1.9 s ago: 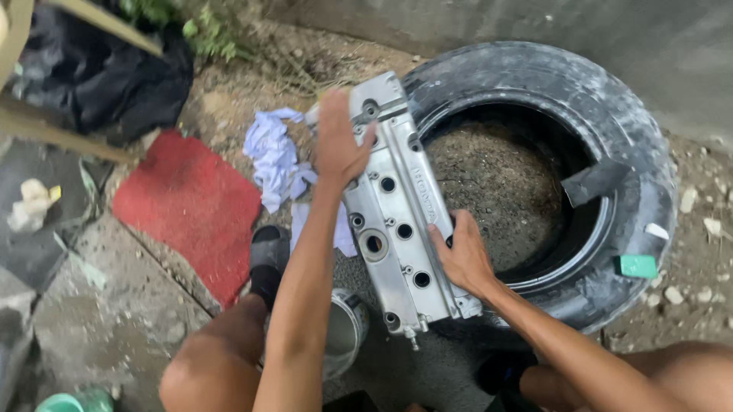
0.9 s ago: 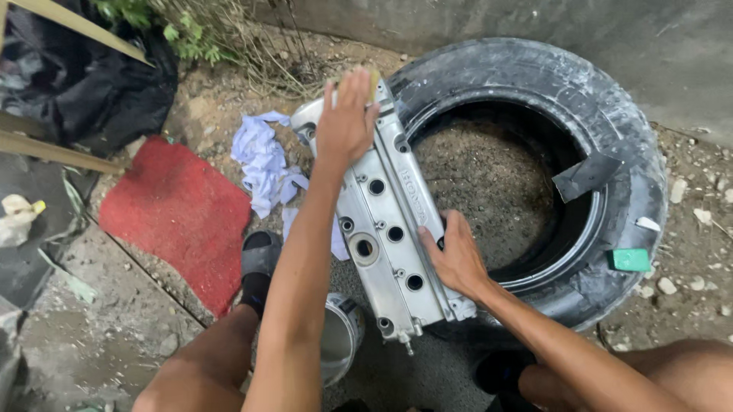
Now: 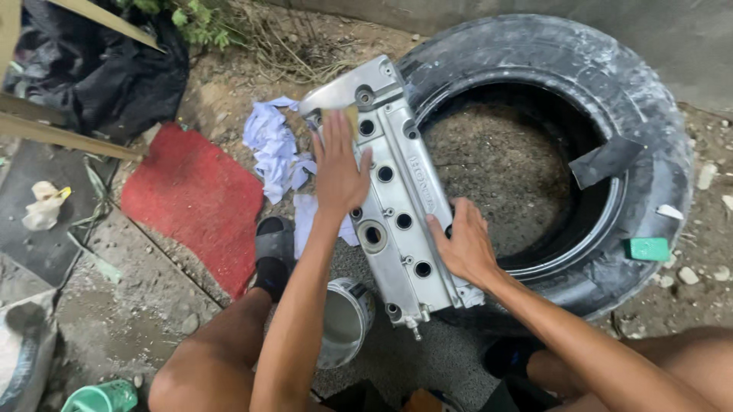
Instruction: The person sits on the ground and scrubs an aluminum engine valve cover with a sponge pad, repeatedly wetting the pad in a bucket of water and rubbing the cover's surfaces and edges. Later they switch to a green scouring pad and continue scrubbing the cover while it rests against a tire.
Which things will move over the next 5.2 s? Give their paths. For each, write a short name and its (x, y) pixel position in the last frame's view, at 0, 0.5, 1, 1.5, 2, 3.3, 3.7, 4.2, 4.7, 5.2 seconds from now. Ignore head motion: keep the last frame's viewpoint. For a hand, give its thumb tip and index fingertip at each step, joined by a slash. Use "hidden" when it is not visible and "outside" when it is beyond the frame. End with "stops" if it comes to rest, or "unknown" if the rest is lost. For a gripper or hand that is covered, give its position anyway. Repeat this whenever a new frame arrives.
silver aluminum valve cover: (393, 195) (395, 194) (392, 194) (394, 192) (394, 191) (389, 176) (387, 178) (389, 178) (398, 177) (414, 170)
yellow scrubbing pad: (344, 118) (328, 85) (304, 104) (315, 96) (350, 123) (392, 274) (373, 237) (388, 288) hidden hidden
left hand: (368, 147)/(339, 113) (350, 93)/(315, 74) (337, 113)/(296, 106) (354, 114)/(313, 85) (381, 168)/(362, 127) (412, 298)/(382, 270) (422, 267)/(376, 238) (429, 309)/(381, 285) (390, 261)/(370, 240) (411, 244)/(385, 225)
right hand: (429, 219)/(452, 205) (429, 216)/(453, 204) (427, 219)/(449, 207) (430, 215)/(451, 205) (429, 214)/(451, 202) (423, 201)/(445, 191) (422, 203)/(446, 194) (424, 204)/(447, 195) (436, 200)/(460, 192) (459, 192)/(478, 183)

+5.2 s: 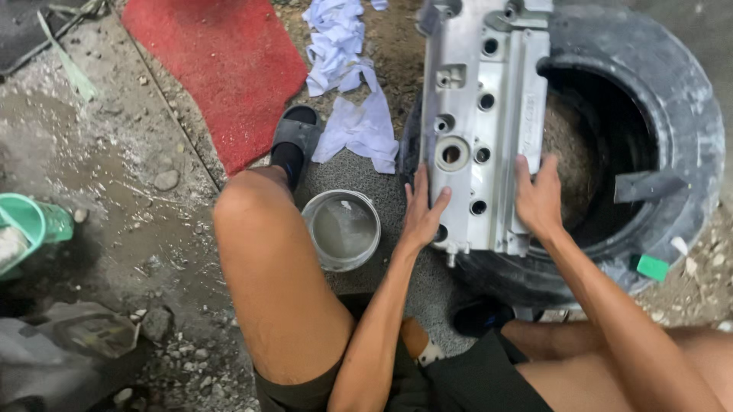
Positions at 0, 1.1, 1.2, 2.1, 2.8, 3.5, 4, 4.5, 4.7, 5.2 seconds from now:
silver aluminum valve cover: (483, 120) (496, 114) (496, 115) (493, 114) (497, 112) (493, 114) (496, 121) (489, 122) (487, 125) (484, 127)
yellow scrubbing pad: hidden hidden hidden hidden hidden hidden hidden hidden (420, 186) (414, 211)
left hand: (449, 189)/(422, 164) (460, 195)/(434, 162) (447, 189)/(434, 164) (394, 173)/(398, 176) (436, 193)/(429, 175) (411, 195)/(411, 182) (436, 186)/(428, 165) (428, 203)/(418, 180) (420, 194)/(415, 172) (420, 229)/(402, 201)
right hand: (520, 158)/(533, 159) (531, 154)/(545, 161) (531, 153)/(543, 162) (529, 154)/(540, 161) (533, 152)/(545, 155) (552, 127)/(560, 127) (540, 122)/(550, 124) (535, 126)/(542, 128) (532, 125)/(541, 127) (529, 128)/(539, 131)

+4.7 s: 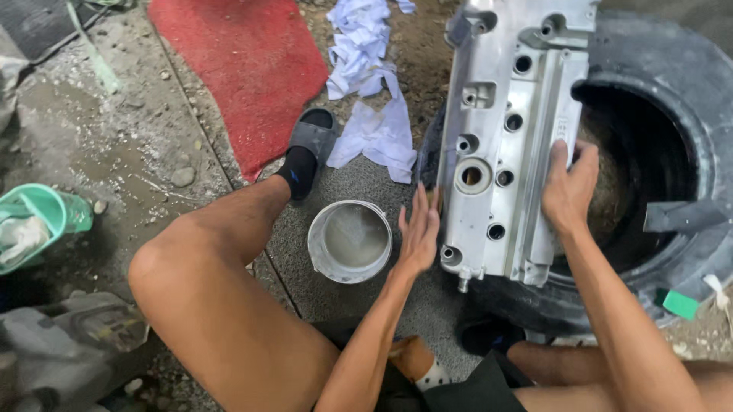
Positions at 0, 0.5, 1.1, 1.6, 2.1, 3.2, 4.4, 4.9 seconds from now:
silver aluminum valve cover: (512, 140) (508, 142) (509, 145) (510, 156) (508, 154) (499, 145) (483, 139) (481, 143)
yellow scrubbing pad: (436, 199) (428, 225) hidden hidden hidden hidden hidden hidden
left hand: (435, 208)/(433, 184) (433, 245)/(417, 213) (434, 175)/(422, 150) (453, 81)/(452, 58) (434, 148)/(433, 124) (432, 184)/(426, 160) (454, 245)/(429, 197) (435, 216)/(423, 179)
right hand: (560, 144)/(569, 145) (556, 147)/(567, 150) (558, 149)/(568, 150) (563, 163)/(567, 163) (558, 162)/(565, 163) (547, 151)/(557, 155) (526, 140)/(539, 143) (527, 143)/(539, 146)

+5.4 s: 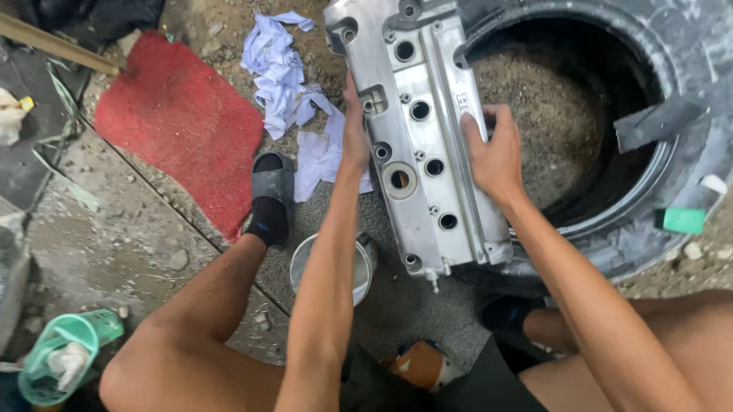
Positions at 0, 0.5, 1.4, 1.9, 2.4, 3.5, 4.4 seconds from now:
silver aluminum valve cover: (424, 132) (430, 128) (472, 108) (474, 109) (470, 119) (415, 122) (409, 132)
left hand: (345, 89)/(357, 60) (380, 188)/(376, 151) (425, 181)/(409, 161) (404, 164)/(390, 135) (378, 67)/(367, 35) (455, 265)/(415, 219) (447, 276)/(427, 231)
right hand: (465, 119)/(480, 116) (473, 115)/(487, 112) (524, 96)/(531, 102) (525, 98)/(530, 105) (518, 108)/(525, 114) (449, 108)/(468, 103) (441, 108)/(464, 100)

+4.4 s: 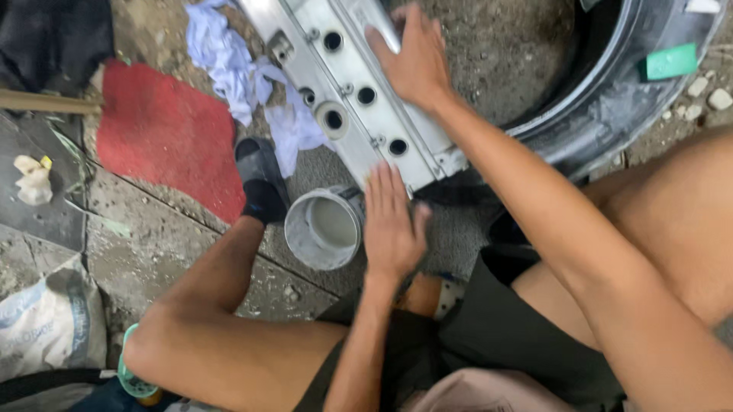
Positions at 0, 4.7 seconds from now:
silver aluminum valve cover: (348, 71) (367, 97)
yellow scrubbing pad: (376, 169) (364, 141)
left hand: (426, 205)/(392, 167) (421, 173)/(364, 137)

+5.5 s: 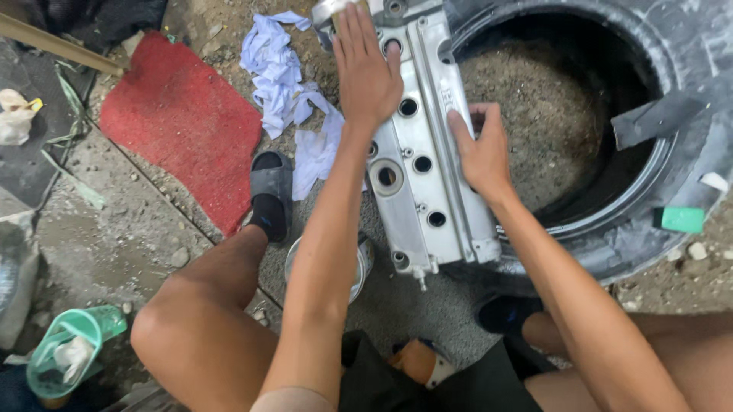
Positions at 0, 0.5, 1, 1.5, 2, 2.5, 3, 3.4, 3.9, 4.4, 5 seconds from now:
silver aluminum valve cover: (413, 130) (417, 134) (420, 133) (418, 130) (410, 122) (407, 112) (405, 119) (407, 130) (408, 133) (413, 121) (414, 106)
yellow scrubbing pad: (345, 14) outside outside outside (365, 86) (408, 241) (377, 118) (350, 12) outside (431, 25) (437, 27)
left hand: (395, 43)/(358, 1) (433, 14)/outside (416, 29)/outside (422, 23)/outside (416, 136)/(383, 82) (446, 289)/(416, 241) (431, 175)/(397, 128) (386, 52)/(352, 5) (412, 20)/outside (469, 77)/(447, 26) (471, 96)/(455, 48)
right hand: (452, 115)/(468, 113) (457, 119)/(471, 117) (459, 118)/(474, 115) (456, 116)/(472, 114) (448, 107)/(465, 106) (443, 97)/(463, 98) (441, 102)/(461, 102) (442, 111)/(461, 110) (453, 110)/(462, 114) (465, 87)/(468, 93) (479, 65)/(486, 59)

